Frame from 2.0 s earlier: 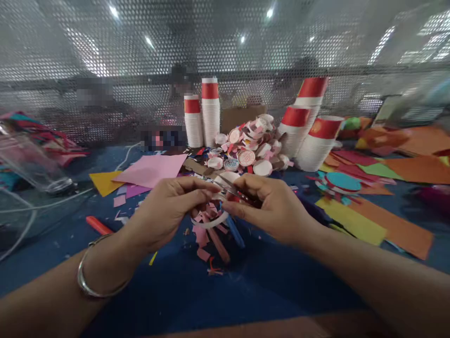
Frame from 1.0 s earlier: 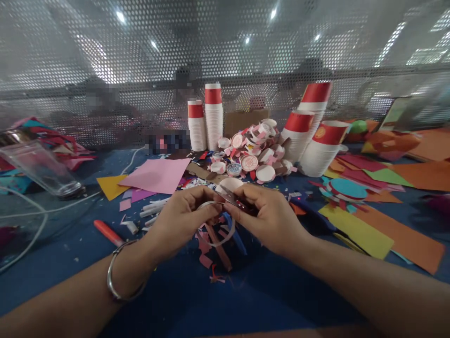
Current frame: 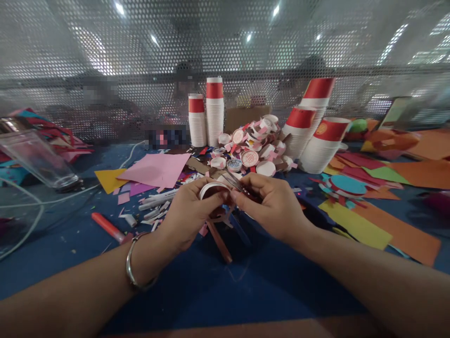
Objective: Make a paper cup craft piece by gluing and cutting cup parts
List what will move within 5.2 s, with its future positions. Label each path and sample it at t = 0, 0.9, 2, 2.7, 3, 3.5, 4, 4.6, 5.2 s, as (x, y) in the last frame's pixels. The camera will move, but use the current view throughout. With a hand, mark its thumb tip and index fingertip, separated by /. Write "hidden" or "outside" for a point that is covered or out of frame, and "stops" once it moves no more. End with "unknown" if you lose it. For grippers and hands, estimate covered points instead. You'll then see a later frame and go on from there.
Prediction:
small metal thread snips: (241, 188) (241, 181) (244, 184) (246, 186) (246, 189) (242, 189) (244, 190) (242, 193) (242, 178)
left hand: (238, 196)/(228, 191) (233, 190)/(230, 197) (220, 178)/(230, 180) (218, 181)/(226, 187) (221, 182)/(229, 189) (223, 186)/(233, 194) (221, 185)/(233, 196) (222, 190)/(229, 203) (215, 180)/(225, 184)
right hand: (231, 193)/(233, 197) (229, 189)/(235, 196) (230, 188)/(243, 200) (232, 191)/(247, 200) (233, 192)/(244, 202) (234, 194)/(250, 204) (234, 194)/(251, 206) (233, 196)/(249, 211) (234, 182)/(248, 201)

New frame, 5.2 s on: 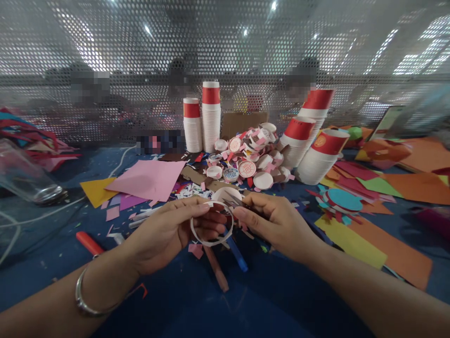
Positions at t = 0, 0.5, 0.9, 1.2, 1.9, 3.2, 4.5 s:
white paper cup rim ring: (212, 223) (220, 230) (227, 213) (222, 206) (217, 238) (213, 217) (219, 201)
small metal thread snips: (240, 202) (243, 205) (246, 205) (248, 204) (243, 218) (236, 222) (237, 221)
left hand: (212, 205)/(223, 210) (218, 209)/(220, 215) (211, 210)/(213, 215) (212, 223)/(210, 221) (218, 203)/(208, 253) (217, 238)/(226, 201) (223, 226)/(216, 223)
right hand: (232, 209)/(247, 225) (231, 217)/(241, 225) (232, 217)/(232, 217) (234, 212)/(232, 209) (230, 233)/(234, 235) (228, 229)/(238, 246) (228, 228)/(246, 246)

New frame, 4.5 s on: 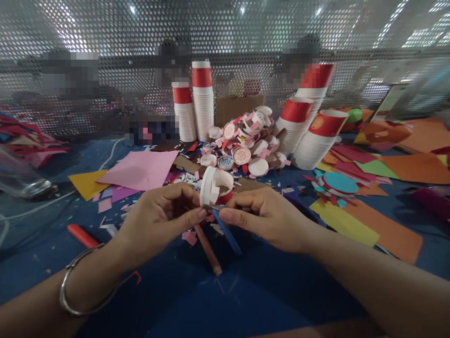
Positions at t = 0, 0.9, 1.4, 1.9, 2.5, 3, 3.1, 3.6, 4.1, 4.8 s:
white paper cup rim ring: (208, 188) (204, 189) (206, 191) (208, 194) (210, 196) (204, 193) (204, 197) (199, 234) (205, 244) (210, 238)
left hand: (213, 213)/(205, 211) (202, 209)/(200, 217) (201, 213)/(204, 218) (200, 216)/(202, 224) (205, 212)/(206, 215) (200, 201)/(205, 203) (198, 198)/(201, 208) (205, 200)/(205, 216) (216, 213)/(209, 231) (214, 197)/(220, 229)
right hand: (216, 214)/(236, 232) (216, 215)/(236, 231) (219, 205)/(231, 223) (218, 209)/(231, 228) (219, 208)/(235, 228) (218, 207)/(234, 222) (216, 212)/(238, 220) (213, 220)/(235, 221) (215, 229)/(224, 224) (217, 217)/(231, 223)

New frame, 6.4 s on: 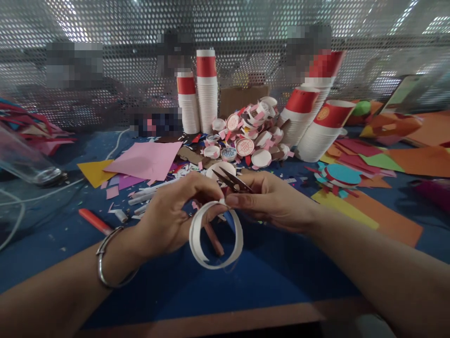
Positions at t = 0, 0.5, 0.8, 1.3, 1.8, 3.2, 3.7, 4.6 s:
white paper cup rim ring: (216, 235) (213, 221) (213, 213) (211, 195) (220, 202) (213, 208) (210, 228) (184, 240)
small metal thread snips: (233, 182) (235, 185) (236, 184) (235, 183) (236, 183) (233, 190) (237, 180) (259, 209)
cut red paper cup section: (221, 175) (221, 175) (221, 175) (221, 175) (221, 175) (221, 175) (221, 175) (238, 189)
left hand: (226, 209)/(219, 202) (221, 198)/(227, 215) (224, 196)/(219, 212) (216, 185)/(219, 191) (220, 193)/(226, 199) (219, 191)/(221, 206) (223, 218)/(220, 229) (191, 226)/(200, 220)
right hand: (224, 204)/(232, 208) (220, 199)/(231, 203) (221, 193)/(232, 198) (223, 192)/(238, 200) (225, 193)/(240, 199) (226, 195)/(250, 207) (227, 187)/(246, 194) (249, 216)/(271, 224)

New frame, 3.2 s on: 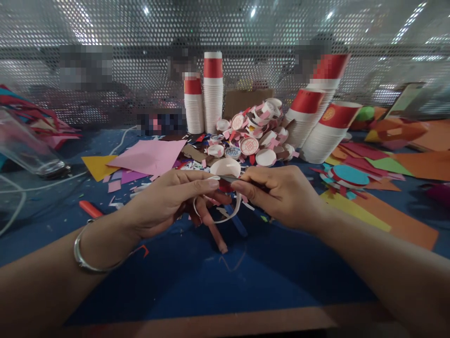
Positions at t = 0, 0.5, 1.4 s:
white paper cup rim ring: (217, 200) (213, 221) (185, 235)
small metal thread snips: (238, 182) (242, 173) (263, 205)
cut red paper cup section: (226, 173) (226, 173) (242, 185)
left hand: (223, 182)/(225, 198) (227, 210)/(223, 223) (193, 220)/(202, 215)
right hand: (231, 186)/(255, 200) (232, 180)/(251, 189) (254, 212)/(276, 222)

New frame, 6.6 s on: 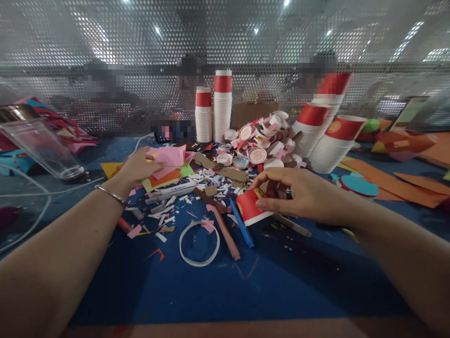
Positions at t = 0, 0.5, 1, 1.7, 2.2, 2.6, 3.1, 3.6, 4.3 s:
cut red paper cup section: (254, 206) (256, 208) (255, 175) (233, 180) (233, 179) (236, 179) (240, 184) (240, 180) (222, 162)
small pink paper square: hidden (172, 161) (161, 123) (226, 165) (229, 164) (231, 161) (234, 162) (237, 160) (223, 159)
right hand: (254, 202)/(254, 195) (255, 209)/(259, 198) (265, 180)/(273, 181) (253, 200)/(250, 199) (254, 203)/(246, 204) (259, 200)/(250, 194) (259, 176)/(256, 160) (258, 176)/(254, 160) (306, 178)/(314, 181)

